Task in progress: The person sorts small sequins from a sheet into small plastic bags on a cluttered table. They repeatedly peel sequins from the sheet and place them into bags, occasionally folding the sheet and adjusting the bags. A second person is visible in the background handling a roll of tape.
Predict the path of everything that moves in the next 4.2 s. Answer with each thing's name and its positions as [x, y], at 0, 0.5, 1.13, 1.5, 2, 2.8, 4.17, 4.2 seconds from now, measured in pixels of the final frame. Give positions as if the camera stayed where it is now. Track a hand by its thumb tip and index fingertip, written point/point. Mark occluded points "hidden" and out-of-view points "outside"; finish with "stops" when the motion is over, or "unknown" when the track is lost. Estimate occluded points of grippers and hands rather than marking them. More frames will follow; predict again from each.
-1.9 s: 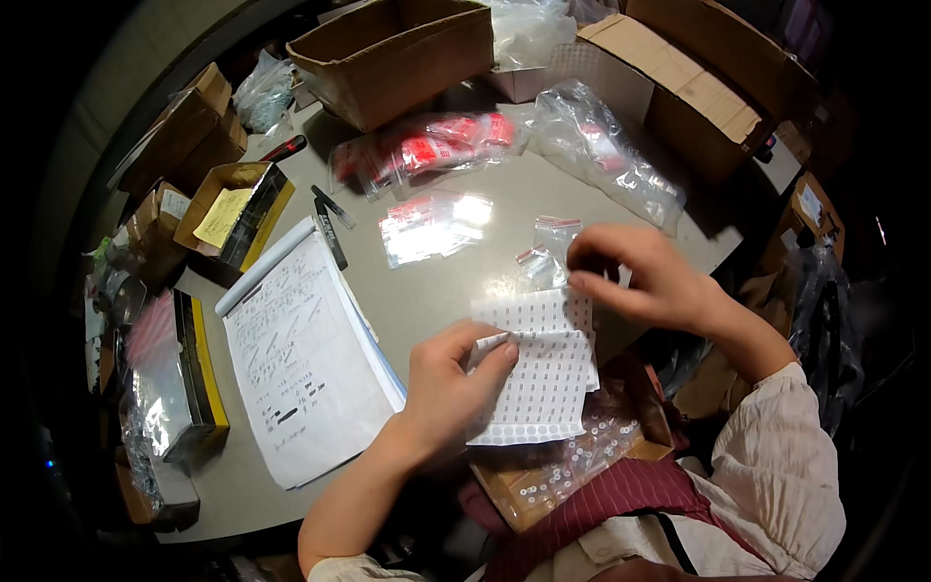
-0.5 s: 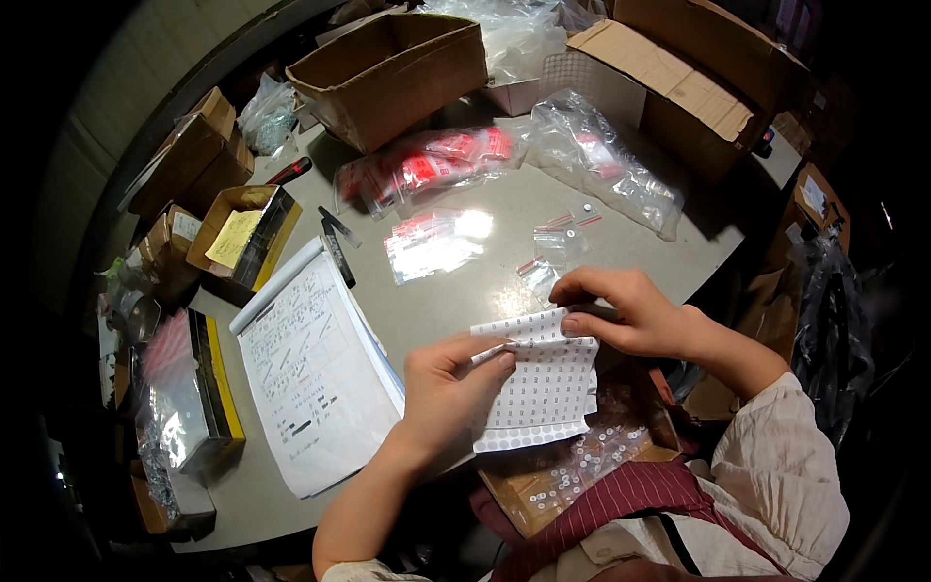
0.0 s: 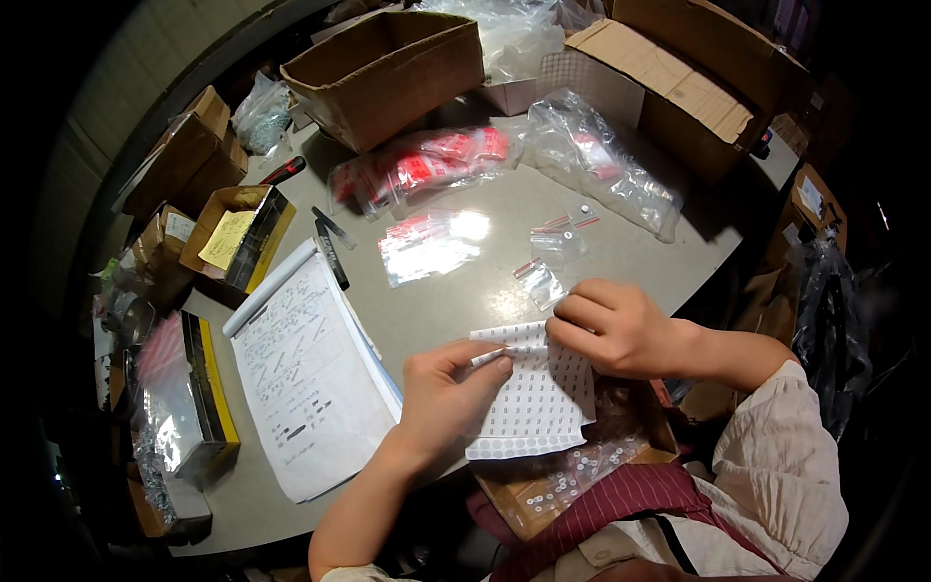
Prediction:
small clear zip bag: [580, 217] [585, 217] [591, 217] [618, 231] hidden hidden hidden hidden
right hand: [581, 340]/[565, 328] [571, 244]/[572, 233] [603, 227]/[605, 220] [602, 221]/[609, 224] [591, 242]/[585, 225] [600, 238]/[591, 216] [589, 322]/[576, 310] [589, 323]/[576, 311]

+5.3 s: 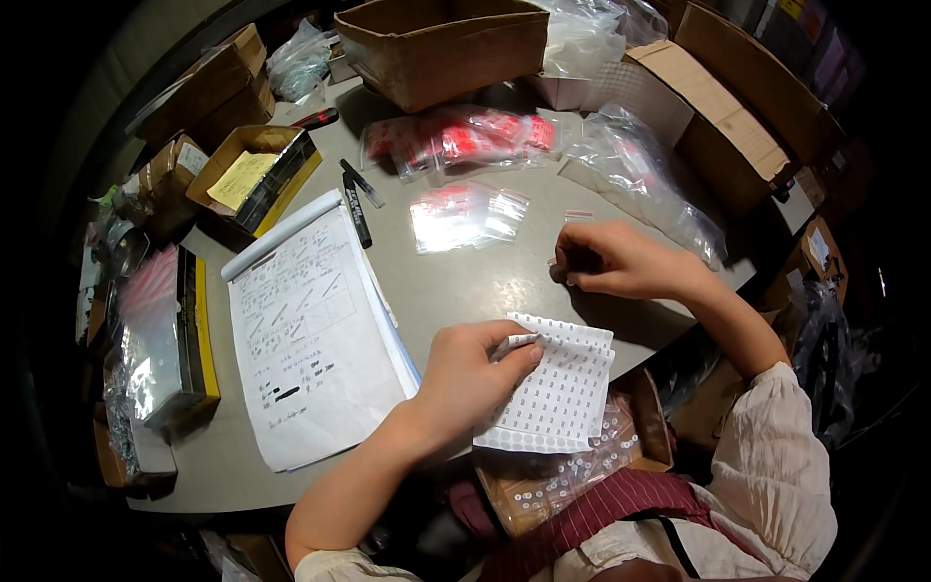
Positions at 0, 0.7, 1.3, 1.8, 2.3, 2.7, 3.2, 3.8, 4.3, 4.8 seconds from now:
white sticker sheets: [550, 384] [542, 374] [544, 370] [544, 376] [534, 346] [507, 321] [531, 347] [521, 344] [525, 345] [533, 354]
small clear zip bag: [577, 218] [577, 218] [577, 218] [577, 218] [584, 239] hidden hidden hidden hidden hidden
small clear zip bag: [560, 271] [560, 271] [560, 271] [560, 271] [572, 261] [593, 434] hidden hidden hidden hidden
small clear zip bag: hidden hidden hidden hidden hidden hidden hidden [499, 218] [525, 217] [567, 244]
left hand: [532, 354]/[533, 342] [525, 342]/[519, 329] [524, 334]/[517, 328] [525, 343]/[518, 334] [501, 307]/[504, 295] [473, 285]/[476, 282] [505, 316]/[501, 303] [498, 310]/[499, 304] [508, 313]/[502, 309] [516, 318]/[509, 314]
right hand: [575, 284]/[569, 263] [602, 338]/[592, 324] [593, 238]/[599, 223] [585, 277]/[586, 257] [596, 273]/[575, 229] [650, 416]/[622, 416] [548, 298]/[540, 272] [547, 288]/[537, 274] [527, 216]/[545, 202] [553, 233]/[556, 213]

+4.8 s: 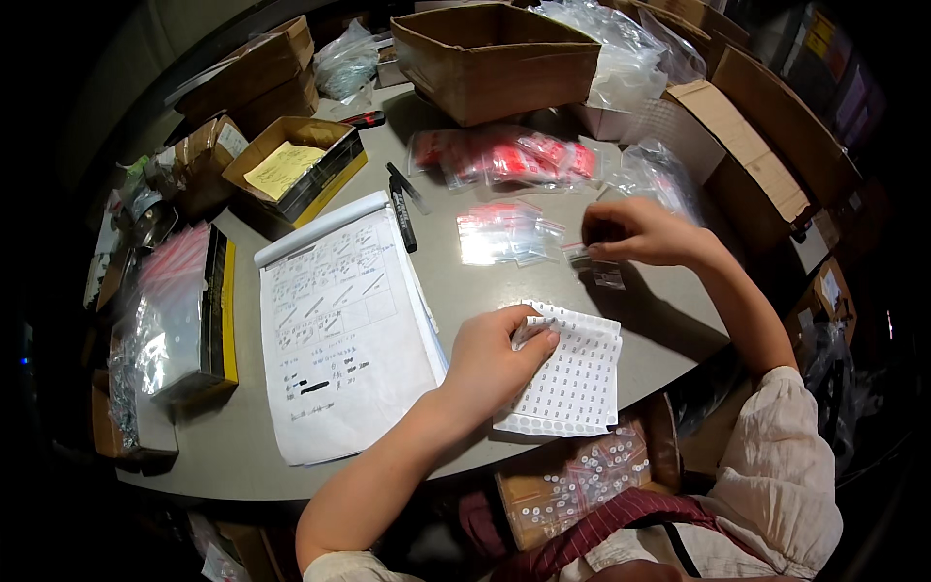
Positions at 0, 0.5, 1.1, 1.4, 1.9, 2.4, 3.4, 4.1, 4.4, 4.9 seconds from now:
white sticker sheets: [566, 371] [573, 371] [572, 373] [576, 374] [574, 375] [575, 377] [567, 349] [578, 364] [570, 365] [570, 368]
left hand: [554, 335]/[545, 331] [553, 340]/[554, 327] [549, 336]/[550, 338] [555, 339]/[553, 339] [554, 339]/[552, 336] [556, 341]/[551, 338] [539, 317]/[546, 310] [546, 341]/[547, 324] [550, 328]/[558, 329] [548, 335]/[546, 338]
right hand: [592, 258]/[595, 239] [587, 260]/[592, 240] [616, 276]/[607, 262] [618, 269]/[621, 257] [597, 269]/[591, 252] [592, 259]/[610, 246] [591, 317]/[583, 287] [561, 299]/[558, 284] [564, 250]/[563, 241] [554, 239]/[551, 207]

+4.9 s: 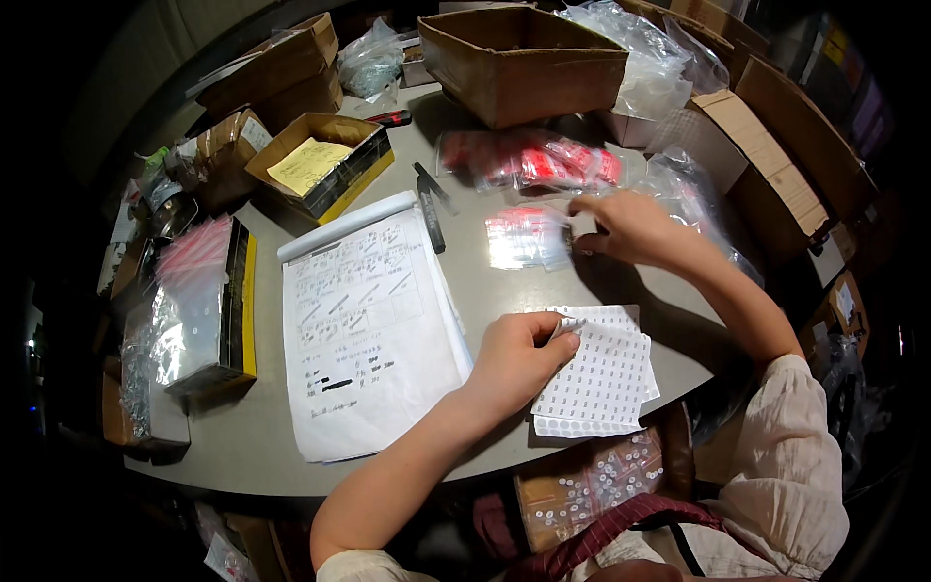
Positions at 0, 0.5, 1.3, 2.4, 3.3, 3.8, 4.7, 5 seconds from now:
white sticker sheets: [594, 372] [609, 413] [608, 393] [610, 414] [606, 417] [605, 421] [545, 318] [558, 330]
small clear zip bag: [577, 233] [605, 271] [608, 269] [608, 269] [623, 275] [631, 279] [637, 356] hidden
left hand: [573, 339]/[570, 342] [600, 377]/[594, 378] [588, 352]/[588, 367] [597, 352]/[603, 376] [593, 375]/[608, 380] [593, 379]/[605, 387] [470, 249]/[500, 262] [509, 273]/[527, 288]
right hand: [581, 244]/[578, 212] [621, 281]/[603, 253] [616, 348]/[607, 322] [645, 308]/[648, 295] [626, 325]/[602, 323] [630, 329]/[618, 306] [640, 371]/[608, 327] [696, 416]/[676, 427]

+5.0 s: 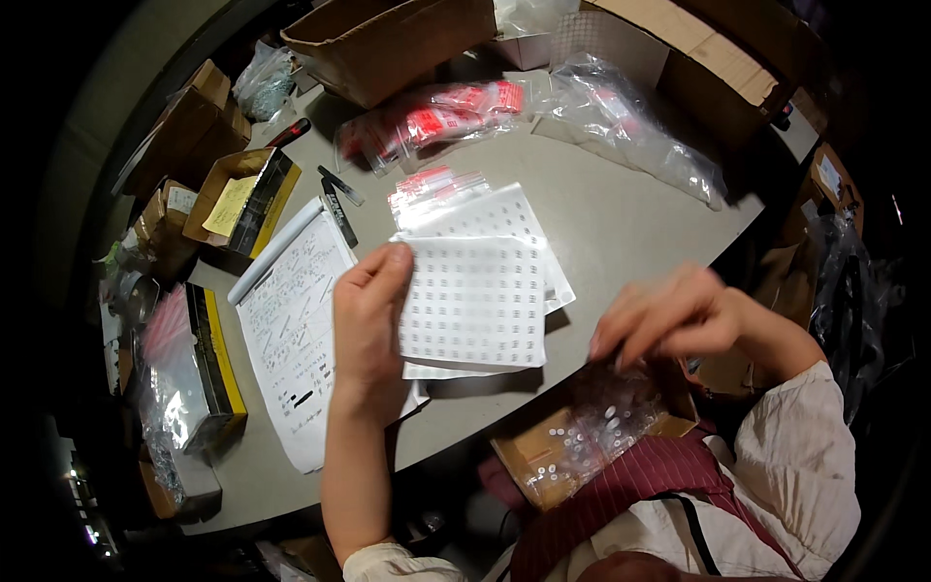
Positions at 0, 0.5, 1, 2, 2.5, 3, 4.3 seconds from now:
white sticker sheets: [477, 288] [504, 298] [507, 304] [526, 319] [531, 313] [537, 324] [552, 351]
small clear zip bag: hidden hidden hidden [452, 208] [477, 195] [499, 181] [514, 171]
left hand: [404, 249]/[432, 256] [457, 264]/[474, 269] [464, 266]/[475, 272] [486, 279]/[493, 276] [485, 276]/[494, 276] [496, 287]/[499, 282] [515, 313]/[524, 311]
right hand: [659, 348]/[633, 366] [565, 268]/[559, 246] [549, 223]/[541, 203] [509, 271]/[492, 250] [478, 188]/[485, 184] [515, 202]/[516, 187] [521, 171]/[531, 147]

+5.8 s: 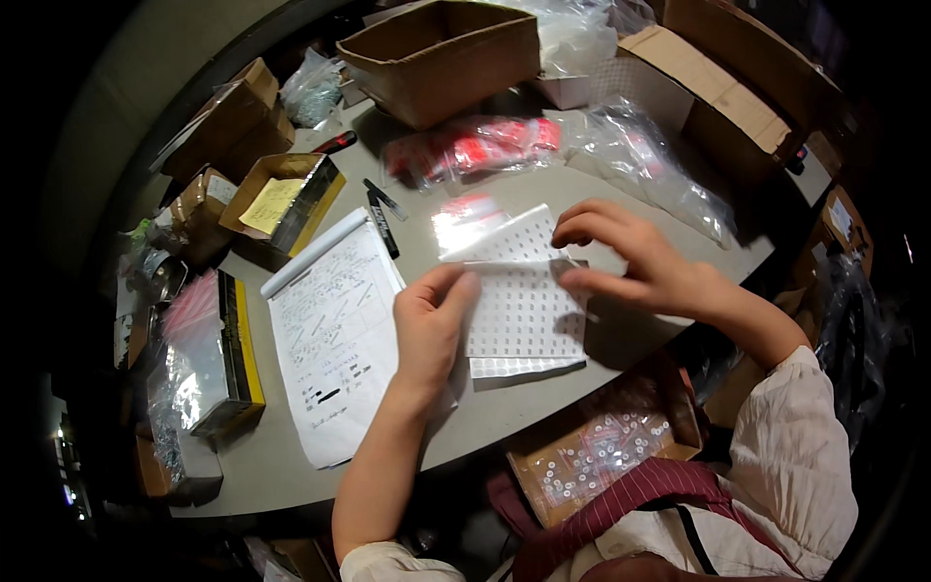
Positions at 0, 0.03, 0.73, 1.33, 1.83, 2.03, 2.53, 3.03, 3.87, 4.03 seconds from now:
white sticker sheets: [522, 298] [522, 299] [521, 306] [524, 314] [524, 312] [523, 306] [523, 309] [527, 315] [527, 323] [533, 331]
left hand: [471, 278]/[479, 270] [475, 277]/[483, 270] [471, 273]/[479, 286] [488, 286]/[489, 276] [497, 307]/[500, 292] [494, 301]/[495, 289] [492, 294]/[494, 275] [493, 300]/[499, 278] [499, 299]/[504, 279] [509, 311]/[515, 297]
right hand: [578, 277]/[570, 247] [566, 283]/[559, 247] [546, 260]/[539, 250] [552, 246]/[549, 246] [555, 271]/[528, 246] [555, 266]/[524, 227] [547, 256]/[527, 230] [551, 260]/[543, 252] [547, 260]/[543, 261] [545, 231]/[537, 229]

